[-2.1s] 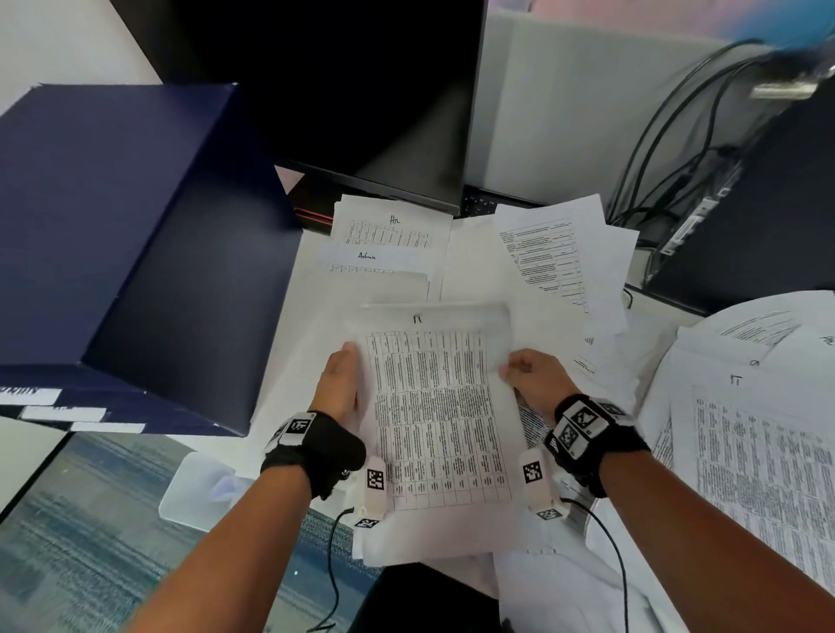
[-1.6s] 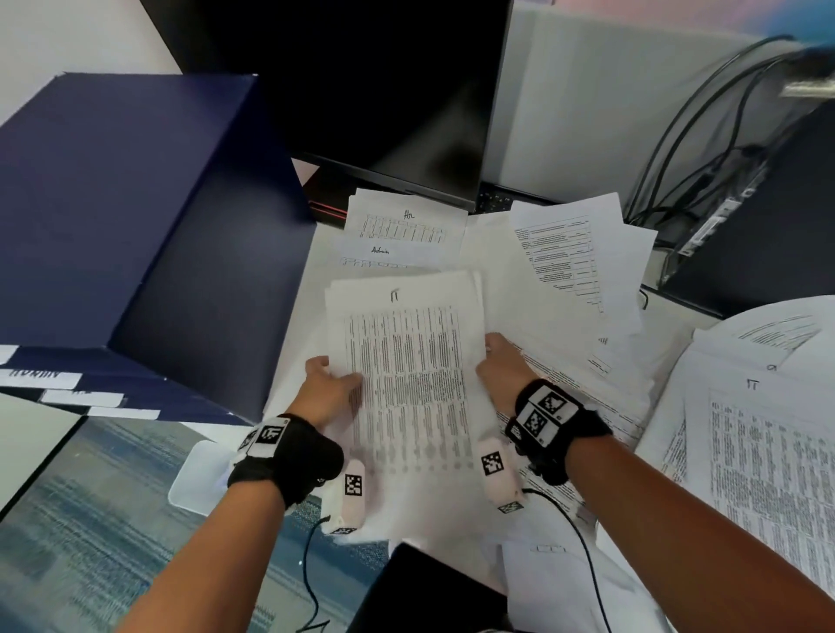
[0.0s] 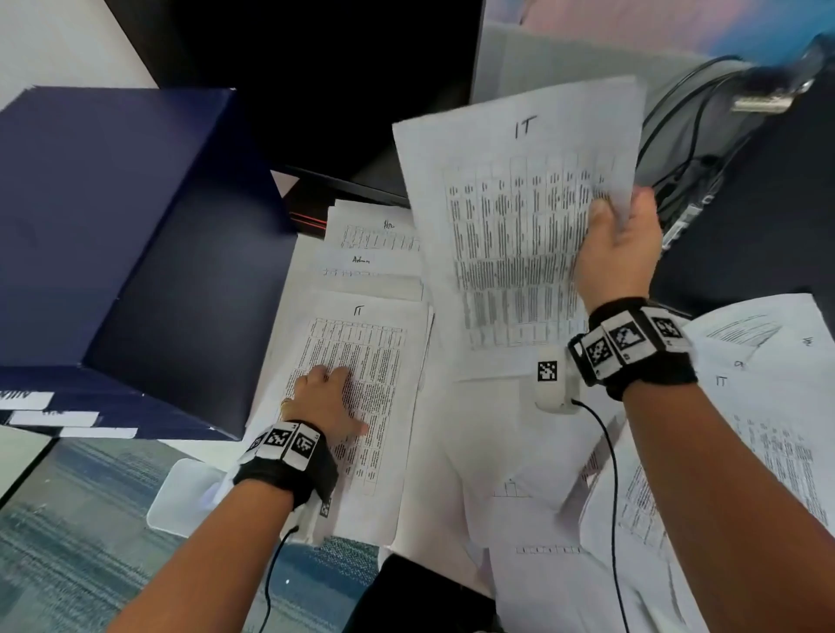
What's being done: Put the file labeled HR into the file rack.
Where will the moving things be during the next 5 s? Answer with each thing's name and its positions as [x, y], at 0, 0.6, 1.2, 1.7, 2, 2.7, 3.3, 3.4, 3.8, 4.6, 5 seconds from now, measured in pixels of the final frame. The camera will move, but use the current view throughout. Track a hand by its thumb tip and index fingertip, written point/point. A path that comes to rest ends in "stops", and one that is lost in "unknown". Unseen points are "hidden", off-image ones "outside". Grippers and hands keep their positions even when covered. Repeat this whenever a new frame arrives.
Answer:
stack of printed sheets labeled IT: [350, 412] [352, 434] [391, 431] [389, 435] [374, 432] [366, 439] stops
printed sheet labeled IT: [522, 235] [426, 378] [403, 429] [406, 440] [384, 433] [367, 440] [367, 440] [367, 440] [367, 440] [367, 440] hidden
blank white sheets: [490, 325] [490, 325] [490, 325] [490, 325] [490, 325] [490, 325] [490, 325] [490, 325] [498, 342] [751, 78] [581, 355]
left hand: [366, 428]/[347, 367] [341, 333]/[351, 335] [298, 370]/[314, 373] [308, 363]/[316, 370] [315, 379]/[316, 370] [313, 409]/[304, 388] [381, 415]/[362, 362] [381, 414]/[362, 362] [381, 414]/[363, 360] [397, 388]/[375, 355] [387, 295]/[411, 305]
right hand: [603, 200]/[602, 192] [486, 319]/[490, 305] [460, 370]/[459, 371] [449, 366]/[453, 371] [437, 367]/[431, 368] [461, 360]/[472, 348] [511, 323]/[549, 301] [497, 315]/[530, 288] [498, 303]/[507, 293] [738, 155]/[751, 142] [582, 286]/[591, 280]

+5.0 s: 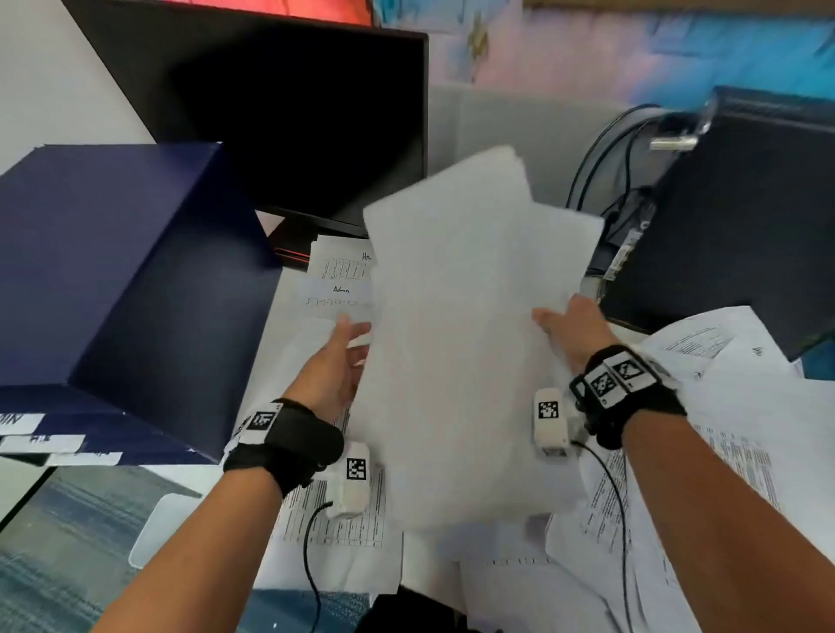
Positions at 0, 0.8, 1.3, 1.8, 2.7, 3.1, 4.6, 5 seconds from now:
stack of printed sheets labeled IT: [333, 483] [333, 483] [333, 483] [333, 483] [333, 483] [333, 483] [315, 444] [308, 448]
blank white sheets: [470, 346] [454, 417] [457, 451] [433, 403] [398, 267] [394, 252] [409, 366] [373, 320]
left hand: [355, 317]/[379, 326] [357, 420]/[352, 413] [377, 434]/[379, 430] [369, 384]/[383, 388] [344, 298]/[338, 276] [351, 289]/[344, 264] [313, 341]/[288, 322] [287, 380]/[286, 371]
right hand: [535, 304]/[545, 299] [558, 393]/[552, 395] [518, 379]/[531, 369] [497, 365]/[513, 374] [485, 310]/[491, 269] [489, 297]/[493, 260] [498, 381]/[496, 380] [481, 344]/[476, 330]

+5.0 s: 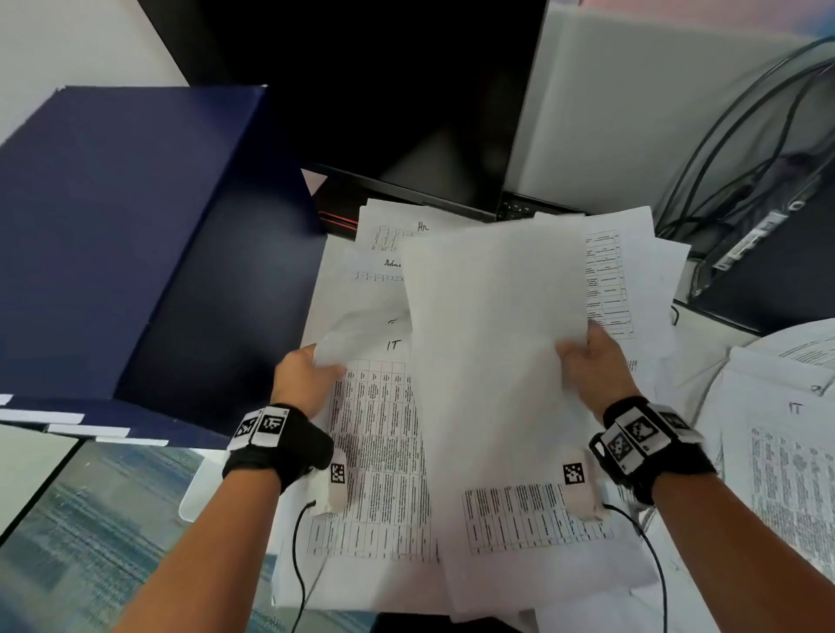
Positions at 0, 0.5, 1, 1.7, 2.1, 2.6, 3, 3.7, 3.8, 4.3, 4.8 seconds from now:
stack of printed sheets labeled IT: [372, 457] [364, 467] [354, 461] [351, 446] [352, 432] [361, 441] stops
blank white sheets: [498, 355] [461, 132] [400, 284] [391, 305] [412, 293] hidden hidden hidden hidden hidden hidden
printed sheets labeled HR: [535, 529] [535, 529] [535, 529] [535, 529] [535, 529] [513, 447] [492, 447] [477, 462] [473, 458] [463, 452] [455, 456]
left hand: [339, 368]/[338, 356] [328, 398]/[333, 380] [322, 393]/[334, 378] [335, 375]/[330, 378] [326, 357]/[327, 338] [391, 350]/[362, 315] [387, 369]/[374, 381] [344, 365]/[352, 367] [347, 361]/[353, 364] [361, 345]/[372, 344] [365, 366]/[365, 350]
right hand: [562, 341]/[556, 323] [507, 180]/[513, 169] [435, 303]/[446, 304] [457, 305]/[458, 294] [453, 276]/[465, 314] [521, 328]/[521, 309] [528, 331]/[537, 327] [505, 337]/[511, 345] [503, 330]/[509, 340] [496, 350]/[492, 340] [497, 358]/[491, 350]

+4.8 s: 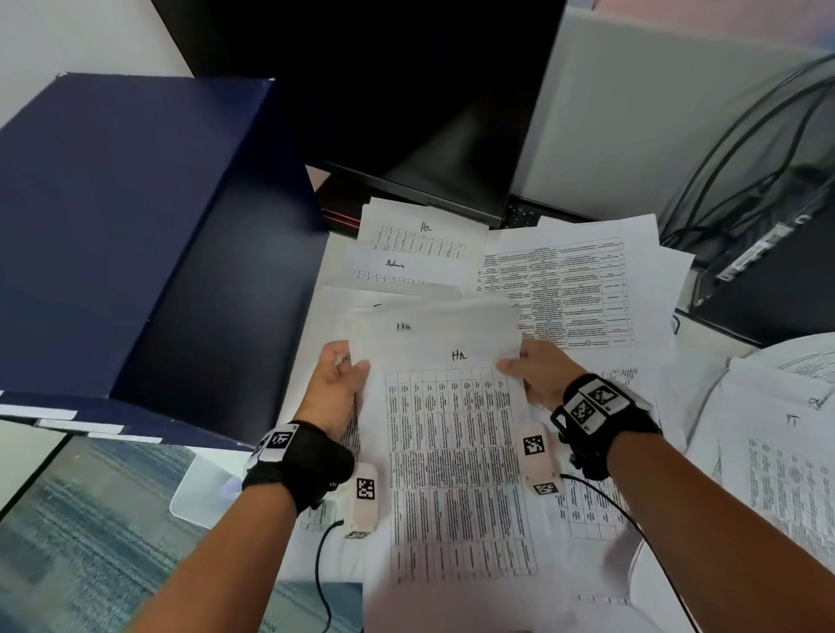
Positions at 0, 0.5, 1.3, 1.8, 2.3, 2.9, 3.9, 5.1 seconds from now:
stack of printed sheets labeled IT: [337, 444] [337, 444] [337, 444] [337, 444] [373, 434] [359, 440] [367, 439] [388, 450]
printed sheets labeled HR: [457, 463] [434, 248] [490, 354] [554, 347] [554, 349] [467, 338] [416, 243] [416, 243]
printed sheet labeled Admin: [564, 290] [564, 290] [564, 290] [564, 290] [564, 290] [564, 290] [564, 290] [627, 271]
left hand: [365, 367]/[365, 352] [344, 253]/[343, 232] [409, 311]/[403, 299] [467, 355]/[417, 322] [418, 338]/[426, 319] [374, 342]/[369, 297] [414, 353]/[412, 289] [476, 380]/[443, 363]
right hand: [498, 362]/[491, 354] [528, 237]/[527, 209] [555, 343]/[554, 351] [617, 367]/[628, 357] [618, 374]/[615, 368] [537, 336]/[531, 335] [489, 318]/[483, 318] [728, 296]/[720, 289]

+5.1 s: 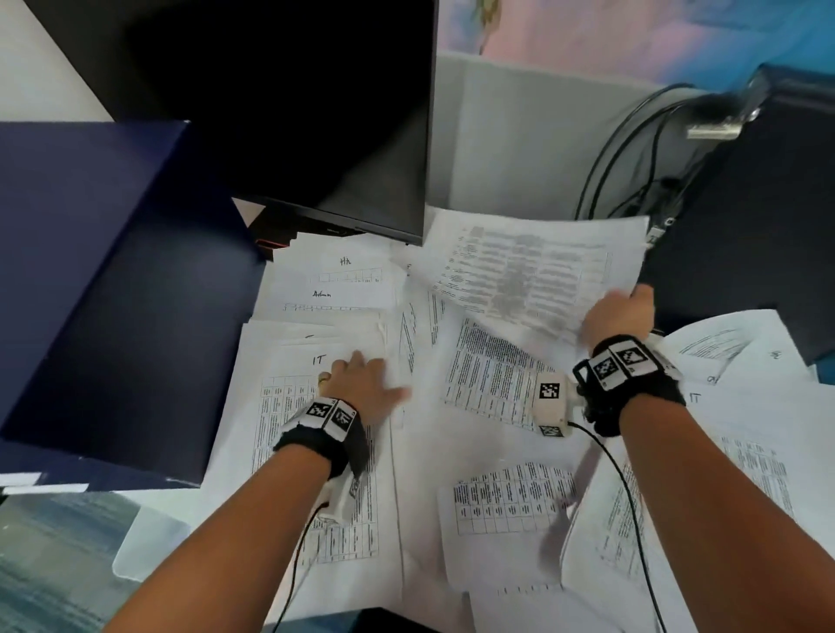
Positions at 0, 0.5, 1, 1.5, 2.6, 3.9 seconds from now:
stack of printed sheets labeled IT: [320, 463] [320, 463] [320, 463] [320, 463] [283, 461] [312, 459]
printed sheet labeled Admin: [528, 277] [465, 353] [458, 410] [472, 386] [434, 381] [350, 356]
printed sheet labeled Admin: [493, 372] [493, 372] [493, 372] [493, 372] [493, 372] [504, 351]
left hand: [410, 390]/[381, 377] [387, 375]/[381, 369] [369, 380]/[375, 381] [390, 381]/[346, 356] [286, 360]/[292, 366] [341, 364]/[335, 374]
right hand: [618, 292]/[614, 287] [537, 388]/[548, 384] [506, 383]/[518, 388] [525, 371]/[530, 365] [487, 348]/[491, 344] [555, 328]/[588, 328]

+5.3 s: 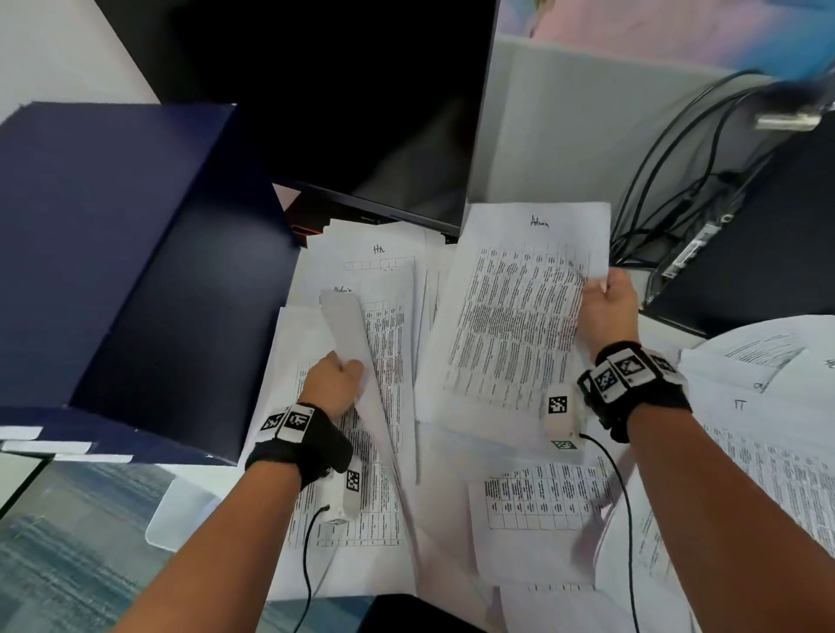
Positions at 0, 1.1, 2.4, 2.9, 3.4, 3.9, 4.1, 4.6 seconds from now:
stack of printed sheets labeled IT: [346, 450] [311, 450] [341, 448] [352, 445] stops
printed sheet labeled Admin: [515, 324] [394, 366] [405, 360] [405, 360] hidden hidden hidden hidden
printed sheets labeled It: [475, 264] [475, 264] [475, 264] [504, 333] [520, 349] [554, 379] stops
left hand: [352, 360]/[353, 369] [319, 348]/[320, 365] [376, 353]/[369, 360] [402, 354]/[380, 363] [421, 355]/[401, 341] [473, 315]/[484, 302] [467, 320]/[468, 321] [457, 334]/[452, 338]
right hand: [592, 281]/[586, 275] [445, 314]/[448, 308] [482, 307]/[485, 309] [557, 326]/[581, 305] [586, 346]/[567, 322] [591, 363]/[577, 350] [584, 364]/[574, 350] [584, 366]/[573, 354]

